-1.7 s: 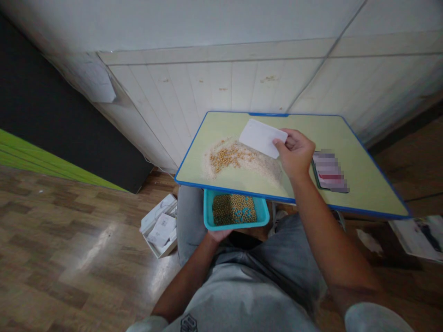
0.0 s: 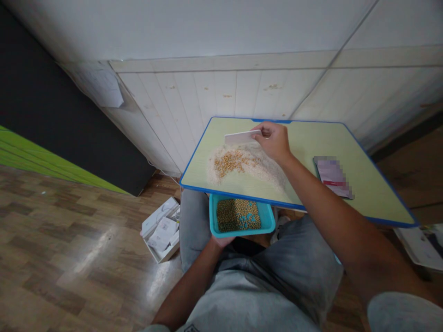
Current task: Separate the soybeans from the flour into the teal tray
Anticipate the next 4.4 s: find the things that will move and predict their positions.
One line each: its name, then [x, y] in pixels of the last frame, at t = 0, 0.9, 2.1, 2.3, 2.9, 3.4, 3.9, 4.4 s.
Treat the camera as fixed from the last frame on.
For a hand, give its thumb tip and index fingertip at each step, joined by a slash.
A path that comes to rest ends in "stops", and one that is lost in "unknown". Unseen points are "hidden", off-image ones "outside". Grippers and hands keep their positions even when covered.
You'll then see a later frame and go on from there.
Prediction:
white plastic scraper card: [242, 136] [235, 147] [246, 151] [249, 145] [246, 154] [251, 138] [247, 141] [247, 148]
left hand: [222, 209]/[229, 205] [221, 209]/[229, 204] [221, 210]/[230, 203] [222, 207]/[232, 200] stops
right hand: [251, 136]/[250, 133] [241, 143]/[238, 144] [254, 146]/[250, 148] [258, 142]/[254, 143] [255, 150]/[249, 151] [262, 138]/[258, 137] [257, 140]/[252, 139] [258, 146]/[254, 145]

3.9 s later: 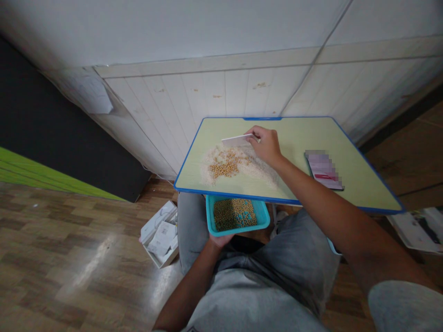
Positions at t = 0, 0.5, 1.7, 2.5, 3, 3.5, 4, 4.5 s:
white plastic scraper card: [238, 140] [239, 147] [238, 159] [235, 167] [239, 163] [241, 163] [242, 162] [240, 173]
right hand: [248, 139]/[243, 138] [249, 145]/[245, 144] [252, 157]/[247, 156] [246, 167]/[244, 164] [249, 165]/[248, 162] [252, 165]/[251, 162] [254, 165]/[252, 162] [250, 172]/[250, 169]

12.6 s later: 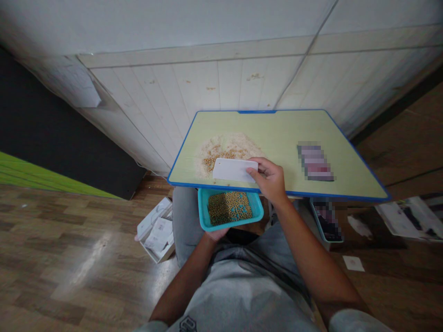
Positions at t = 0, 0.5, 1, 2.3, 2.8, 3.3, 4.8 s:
white plastic scraper card: [235, 170] [235, 172] [234, 174] [244, 166] [253, 175] [253, 175] [261, 146]
right hand: [246, 169]/[245, 164] [246, 171]/[244, 166] [245, 171]/[243, 166] [255, 170]/[255, 165] [263, 181]/[262, 179] [263, 181]/[263, 180] [269, 149]/[269, 148]

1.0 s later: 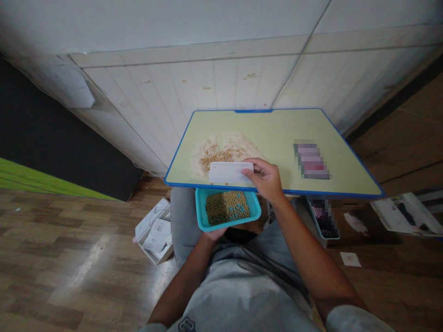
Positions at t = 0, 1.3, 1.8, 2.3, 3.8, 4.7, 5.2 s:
white plastic scraper card: [231, 173] [241, 165] [250, 175] [250, 174] [258, 145] [252, 146] [253, 144]
right hand: [242, 171]/[240, 166] [252, 169]/[252, 165] [260, 180]/[259, 179] [260, 180]/[260, 179] [266, 149]/[266, 147] [260, 149]/[260, 148] [262, 147]/[261, 146]

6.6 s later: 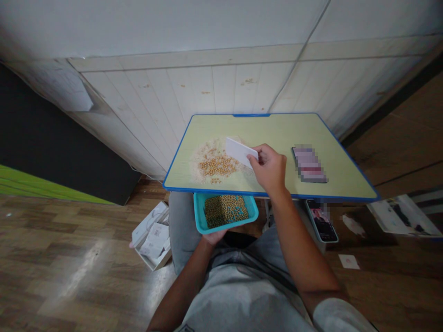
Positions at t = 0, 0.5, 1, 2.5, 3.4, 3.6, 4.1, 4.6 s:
white plastic scraper card: [242, 153] [239, 154] [245, 153] [241, 156] [242, 152] [240, 155] [239, 160] [230, 168]
right hand: [250, 156]/[249, 155] [247, 158]/[246, 157] [254, 156]/[254, 156] [249, 160]/[250, 160] [249, 157]/[250, 158] [248, 159]/[249, 160] [247, 163]/[248, 164] [240, 170]/[241, 171]

